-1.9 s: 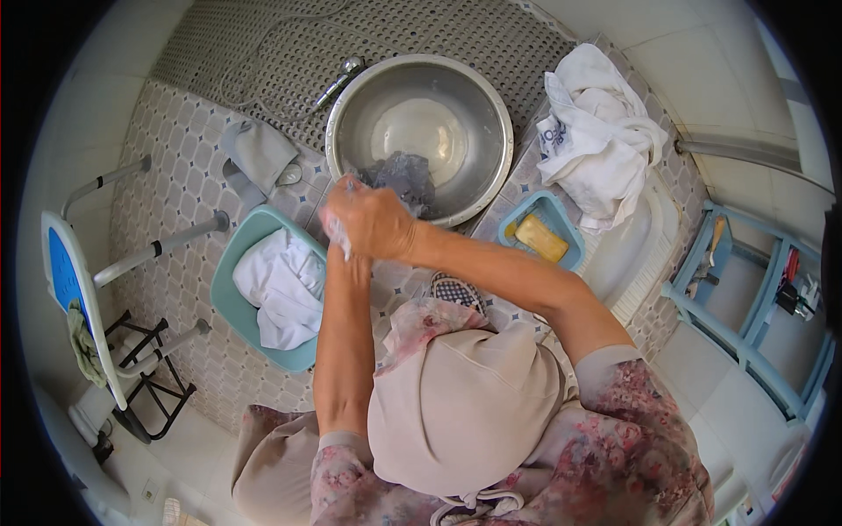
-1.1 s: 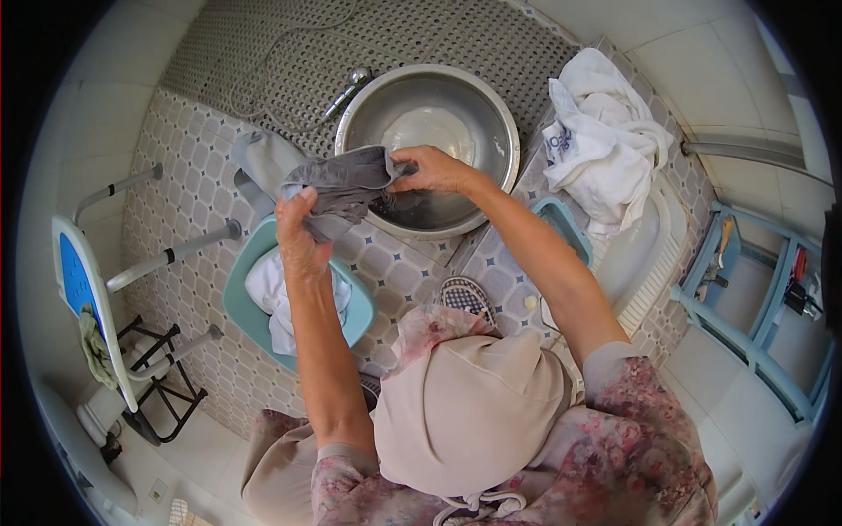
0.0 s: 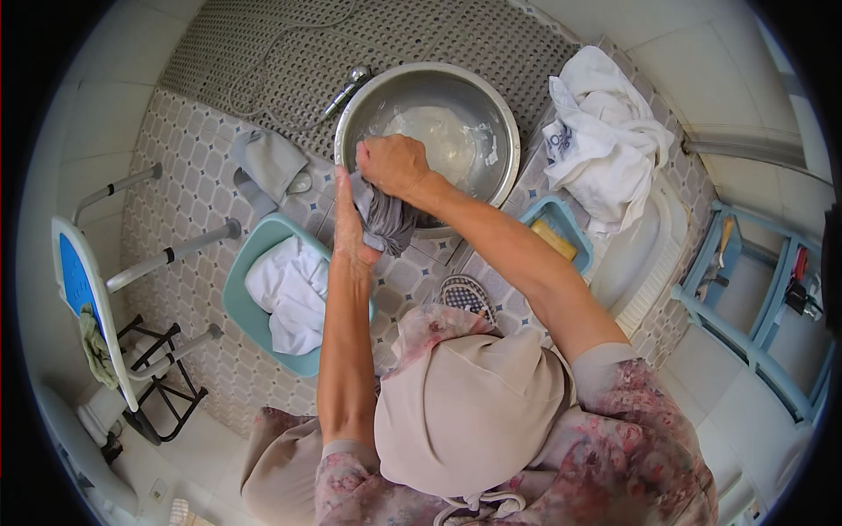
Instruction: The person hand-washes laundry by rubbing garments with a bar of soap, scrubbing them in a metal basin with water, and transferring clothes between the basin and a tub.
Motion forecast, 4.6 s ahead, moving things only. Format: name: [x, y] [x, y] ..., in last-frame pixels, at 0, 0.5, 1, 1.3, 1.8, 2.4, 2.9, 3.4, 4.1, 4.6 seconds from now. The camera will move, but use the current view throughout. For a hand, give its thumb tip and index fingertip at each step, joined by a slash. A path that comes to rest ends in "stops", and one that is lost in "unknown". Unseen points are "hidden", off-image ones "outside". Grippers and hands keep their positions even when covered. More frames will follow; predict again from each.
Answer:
dark gray garment: [384, 214] [336, 194] [360, 171] [394, 190] [371, 160] [428, 173] [430, 168] [435, 159] [449, 152] [424, 182]
left hand: [353, 173]/[375, 167] [283, 188]/[301, 170] [317, 195]/[336, 181] [358, 151]/[382, 152] [358, 149]/[356, 145] [424, 207]/[420, 183] [389, 162]/[399, 162] [398, 186]/[385, 179] [369, 180]/[378, 170] [359, 194]/[365, 186]
right hand: [357, 153]/[370, 158] [393, 193]/[381, 176] [323, 216]/[327, 214] [363, 136]/[374, 142] [416, 118]/[421, 115] [439, 162]/[433, 156] [462, 141]/[439, 122] [464, 123]/[457, 98] [496, 128]/[481, 99] [495, 168]/[487, 153]

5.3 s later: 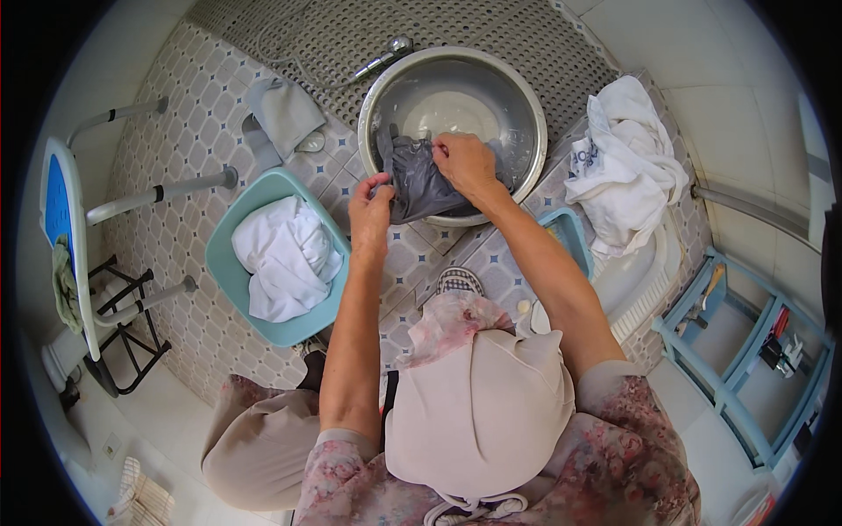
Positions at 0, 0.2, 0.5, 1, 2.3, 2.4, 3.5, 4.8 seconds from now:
dark gray garment: [418, 181] [423, 173] [423, 170] [420, 174] [428, 181] [434, 181] [425, 188] [416, 202]
yellow soap bar: [552, 249] [552, 249] [552, 249] [552, 249] [554, 229] [553, 221] [461, 160] hidden
left hand: [390, 189]/[388, 178] [388, 192]/[388, 184] [411, 196]/[412, 191] [415, 157]/[417, 141] [395, 154]/[432, 136] [390, 151]/[436, 136] [397, 162]/[431, 153] [383, 149]/[423, 138]
right hand: [436, 153]/[441, 142] [463, 156]/[461, 150] [456, 191]/[456, 181] [391, 252]/[380, 248] [549, 247]/[554, 205] [543, 237]/[550, 194] [435, 131]/[433, 115] [405, 135]/[397, 121]

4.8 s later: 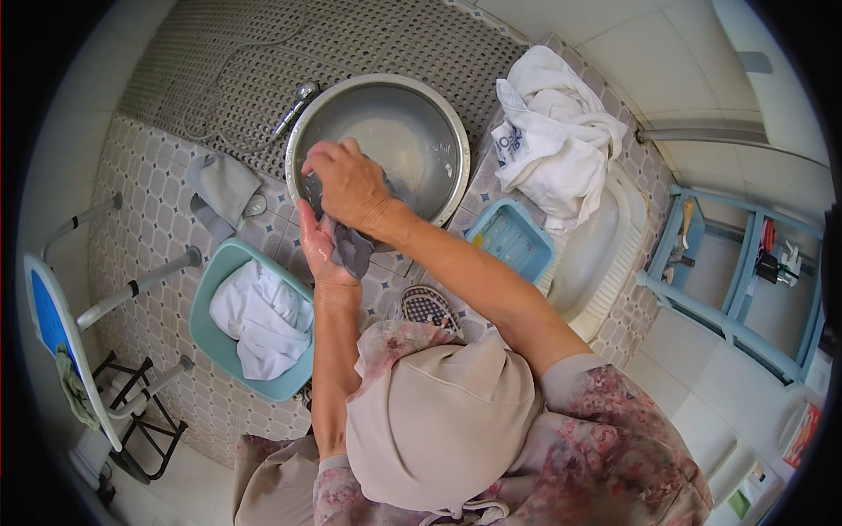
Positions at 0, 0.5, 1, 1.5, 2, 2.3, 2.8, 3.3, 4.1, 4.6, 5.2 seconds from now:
dark gray garment: [349, 239] [360, 209] [365, 211] [383, 187] [360, 204] [367, 237] [355, 207] [331, 215] [342, 204] [316, 206] [325, 221]
yellow soap bar: hidden [515, 228] [490, 251] stops
left hand: [305, 201]/[338, 178] [358, 222]/[365, 190] [353, 234]/[364, 205] [311, 185]/[327, 182] [298, 200]/[319, 197] [327, 201]/[344, 198] [299, 220]/[317, 205] [296, 188]/[304, 179] [304, 184]/[320, 179] [322, 197]/[335, 187] [295, 198]/[309, 195]
right hand: [322, 180]/[310, 171] [505, 222]/[504, 208] [380, 204]/[373, 201] [318, 220]/[324, 214] [293, 254]/[307, 248] [308, 199]/[324, 205] [288, 235]/[307, 235] [324, 215]/[336, 205] [282, 248]/[289, 226] [296, 210]/[311, 206] [286, 265]/[293, 245]

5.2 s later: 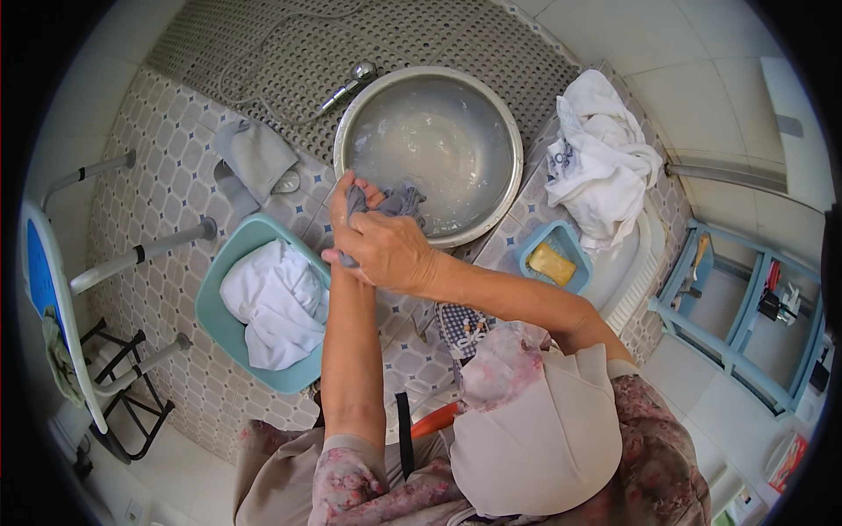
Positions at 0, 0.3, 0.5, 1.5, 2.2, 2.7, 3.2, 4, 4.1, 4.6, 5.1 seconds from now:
dark gray garment: [392, 203] [419, 225] [423, 188] [359, 217] [412, 209] [394, 194] [359, 191] [417, 207] [416, 196] [397, 207] [393, 211]
left hand: [358, 173]/[374, 173] [395, 173]/[414, 170] [370, 183]/[391, 176] [296, 239]/[298, 215] [380, 162]/[400, 163] [362, 156]/[378, 158] [344, 167]/[338, 158] [381, 168]/[399, 168] [381, 177]/[390, 173] [347, 227]/[345, 219] [361, 238]/[359, 233]
right hand: [347, 240]/[358, 221] [391, 162]/[404, 166] [364, 203]/[376, 201] [408, 202]/[396, 178] [377, 144]/[390, 154] [391, 156]/[409, 165] [382, 211]/[375, 209] [407, 121]/[414, 136] [430, 109]/[436, 122] [567, 263]/[566, 251] [562, 277]/[559, 248]

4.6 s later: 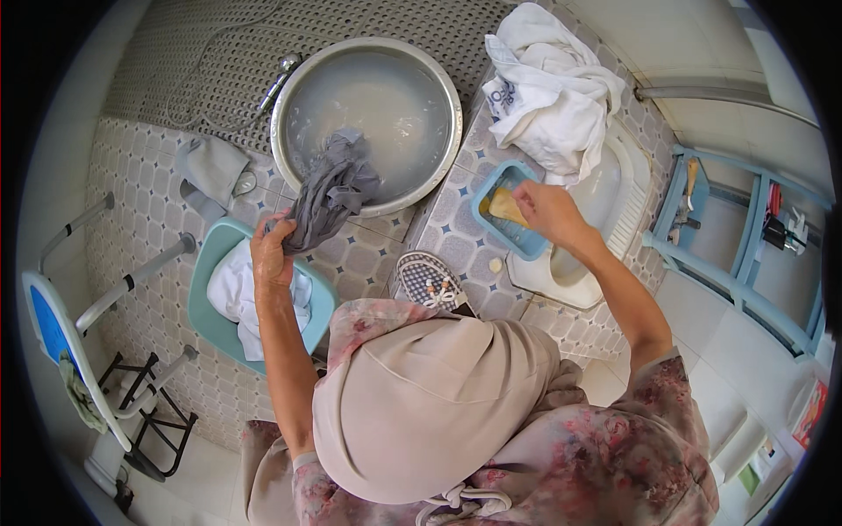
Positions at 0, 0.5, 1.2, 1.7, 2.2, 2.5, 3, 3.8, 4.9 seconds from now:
dark gray garment: [331, 188] [329, 193] [338, 234] [329, 207] [317, 144] [289, 165] [310, 198] [297, 197] [278, 190]
yellow soap bar: [508, 206] [508, 210] [362, 222] [388, 163] [401, 175] [389, 182] [342, 206] [366, 135] [336, 168]
left hand: [288, 221]/[286, 214] [304, 227]/[304, 222] [302, 198]/[329, 191] [297, 240]/[312, 197] [280, 173]/[280, 157] [267, 151]/[273, 136] [290, 166]/[294, 148] [286, 175]/[289, 151] [301, 156]/[275, 126]
right hand: [521, 205]/[518, 192] [524, 220]/[513, 191] [312, 187]/[306, 168] [365, 166]/[342, 155] [352, 156]/[330, 153] [314, 235]/[284, 220] [267, 184]/[251, 176] [340, 103]/[342, 95] [300, 148]/[277, 149]

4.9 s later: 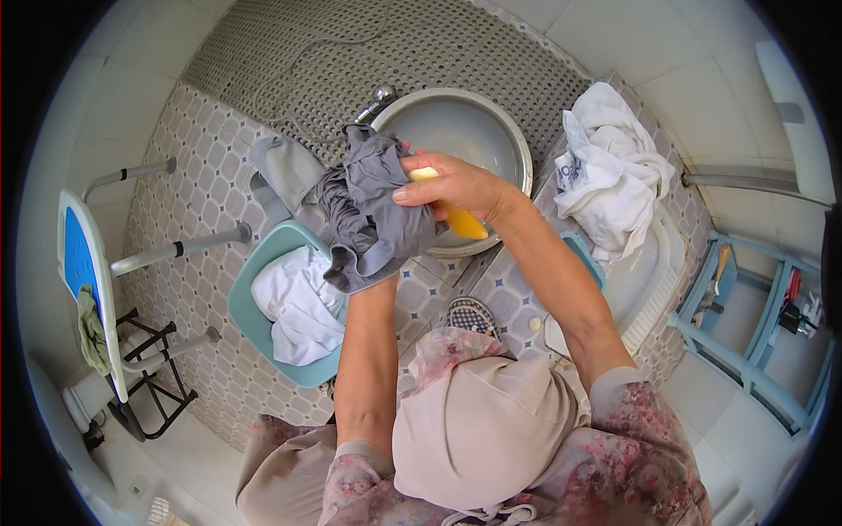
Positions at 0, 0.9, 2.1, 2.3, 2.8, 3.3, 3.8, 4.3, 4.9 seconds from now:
dark gray garment: [372, 210] [406, 223] [402, 211] [412, 231] [401, 221] [411, 222] [412, 189] [420, 210] [385, 200]
yellow soap bar: [453, 210] hidden [445, 200] [454, 168] [567, 264] [537, 263] stops
left hand: [396, 185]/[376, 151] [446, 203]/[444, 184] [405, 209]/[400, 194] [413, 229]/[414, 209] [407, 235]/[408, 212] [421, 198]/[421, 171] [348, 205]/[384, 189] [392, 176]/[411, 176] [335, 174]/[356, 169]
right hand: [412, 181]/[386, 175] [421, 148]/[416, 150] [356, 216]/[336, 209] [420, 143]/[406, 133] [557, 258]/[562, 248] [449, 195]/[436, 165] [446, 152]/[440, 122] [393, 180]/[404, 172] [407, 196]/[419, 187]

